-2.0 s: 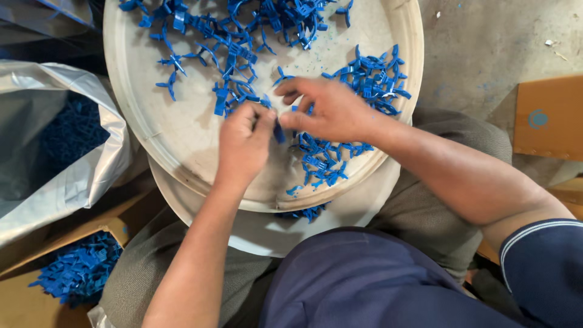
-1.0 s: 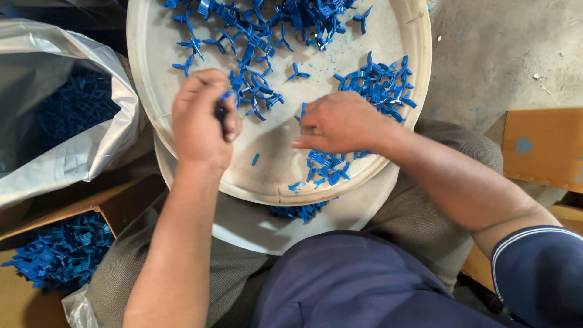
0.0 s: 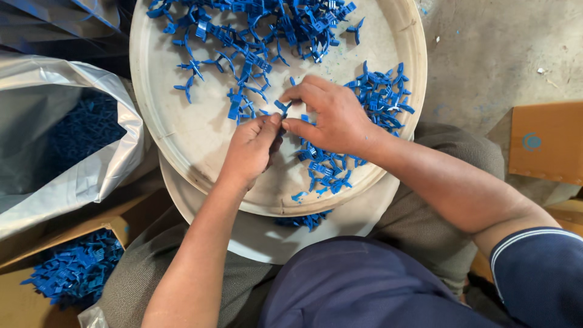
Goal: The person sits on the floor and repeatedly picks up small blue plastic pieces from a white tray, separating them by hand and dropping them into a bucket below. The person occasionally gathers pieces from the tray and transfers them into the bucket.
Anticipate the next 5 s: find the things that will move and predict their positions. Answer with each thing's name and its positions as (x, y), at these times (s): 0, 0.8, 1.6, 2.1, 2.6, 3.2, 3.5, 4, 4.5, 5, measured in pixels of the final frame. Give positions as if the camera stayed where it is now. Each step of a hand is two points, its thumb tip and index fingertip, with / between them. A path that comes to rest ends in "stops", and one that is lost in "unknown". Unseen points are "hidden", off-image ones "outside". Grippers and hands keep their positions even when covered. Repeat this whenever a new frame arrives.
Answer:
handful of blue plastic pieces: (279, 114) (198, 113) (219, 113) (232, 113) (235, 111) (242, 119) (228, 107) (249, 114) (262, 144) (252, 126)
left hand: (272, 117)/(283, 132) (191, 90)/(190, 79) (247, 102)/(246, 113) (254, 103)/(256, 110) (272, 103)/(270, 112) (275, 115)/(274, 107) (247, 99)/(252, 105) (272, 113)/(278, 122) (306, 150)/(294, 159) (249, 97)/(260, 104)
right hand: (289, 124)/(288, 97) (268, 132)/(253, 101) (274, 113)/(276, 96) (269, 117)/(265, 118) (279, 77)/(275, 89) (285, 98)/(282, 103) (277, 126)/(272, 127) (312, 141)/(308, 138) (272, 131)/(265, 128) (313, 116)/(314, 111)

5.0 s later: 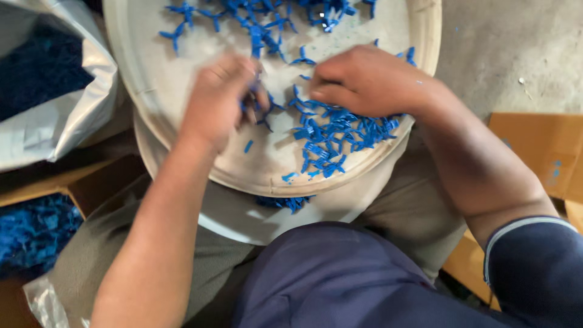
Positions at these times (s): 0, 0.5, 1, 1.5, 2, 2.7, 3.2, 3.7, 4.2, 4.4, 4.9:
handful of blue plastic pieces: (249, 98) (225, 89) (235, 103) (256, 85) (245, 98) (238, 54) (218, 56) (195, 59) (216, 76) (255, 97) (214, 75)
left hand: (251, 64)/(261, 75) (203, 38)/(230, 55) (228, 47)/(240, 48) (254, 69)/(265, 80) (239, 58)/(259, 73) (265, 66)/(259, 91) (270, 83)/(267, 100) (225, 55)/(215, 43) (250, 61)/(244, 71) (282, 101)/(270, 107) (251, 75)/(249, 77)
right hand: (318, 98)/(319, 93) (277, 76)/(260, 63) (296, 101)/(294, 91) (311, 74)/(308, 66) (310, 67)/(310, 60) (298, 76)/(292, 69) (284, 77)/(292, 57) (269, 107)/(271, 86) (269, 83)/(278, 75) (272, 71)/(282, 61) (270, 86)/(265, 75)

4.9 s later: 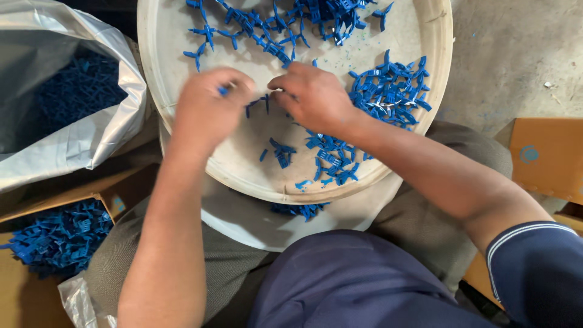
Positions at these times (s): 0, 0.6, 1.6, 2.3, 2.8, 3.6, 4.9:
round white tray: (295, 44) (295, 44) (295, 44) (295, 44) (257, 27) (285, 52) (285, 52)
pile of loose blue plastic pieces: (372, 108) (372, 108) (372, 108) (372, 108) (372, 108) (333, 126) (308, 141)
handful of blue plastic pieces: (224, 90) (240, 90) (225, 101) (215, 94) hidden hidden hidden
left hand: (258, 88)/(257, 91) (270, 84)/(260, 90) (223, 74)/(233, 74) (207, 57)/(209, 67) unknown
right hand: (277, 98)/(272, 88) (279, 110)/(284, 101) (289, 164)/(290, 160) (294, 97)/(291, 86) (280, 178)/(272, 167) (340, 105)/(338, 73) (326, 181)/(312, 144)

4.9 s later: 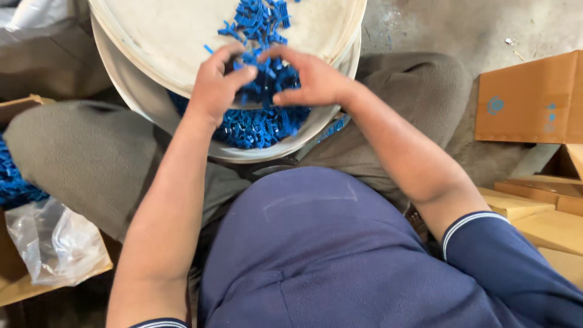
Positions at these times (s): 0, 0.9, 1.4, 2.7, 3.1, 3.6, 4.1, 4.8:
pile of loose blue plastic pieces: (260, 55) (259, 36) (263, 46) (258, 58) (257, 42) (274, 51) (273, 63) (268, 74)
left hand: (250, 73)/(245, 51) (222, 53)/(212, 48) (222, 33)/(199, 17) (249, 53)/(248, 40) (214, 25)/(209, 25) (246, 38)/(233, 18) (240, 56)/(243, 28) (256, 68)/(260, 44)
right hand: (281, 102)/(266, 59) (285, 127)/(276, 118) (262, 22)/outside (278, 74)/(258, 49) (287, 70)/(276, 60) outside (254, 50)/(260, 42) (264, 59)/(270, 55)

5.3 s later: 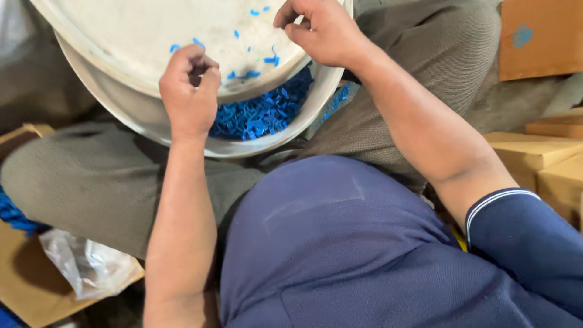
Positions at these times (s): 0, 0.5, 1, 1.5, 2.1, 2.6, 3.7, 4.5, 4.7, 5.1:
round white tray: (191, 14) outside outside stops
left hand: (216, 69)/(207, 49) (233, 67)/(229, 47) (131, 1)/outside outside outside outside outside outside outside outside
right hand: (285, 35)/(276, 26) (262, 75)/(259, 62) (277, 42)/outside outside outside outside outside outside outside outside

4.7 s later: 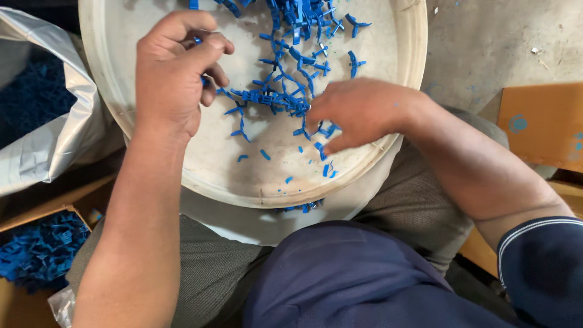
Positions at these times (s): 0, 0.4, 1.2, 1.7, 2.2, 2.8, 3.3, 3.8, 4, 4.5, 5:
small cluster of blue plastic pieces: (271, 98) (276, 92) (264, 83) (264, 89) (279, 88) (273, 90) (275, 93) (258, 81) (263, 86) (270, 88) (264, 88)
left hand: (217, 47)/(212, 35) (259, 64)/(253, 68) (262, 72)/(265, 78) (279, 89)/(273, 90) (295, 106)/(290, 109) (268, 62)/(250, 72) (290, 97)/(284, 85) (263, 47)/(260, 64) (267, 56)/(272, 65) (259, 51)/(266, 64) (257, 67)/(254, 73)
right hand: (322, 144)/(314, 126) (296, 111)/(300, 81) (299, 88)/(289, 54) (298, 76)/(285, 71) (290, 84)/(291, 68) (286, 112)/(298, 104) (297, 104)/(310, 109) (304, 122)/(304, 112) (314, 144)/(312, 130) (289, 95)/(301, 88) (292, 95)/(298, 82)

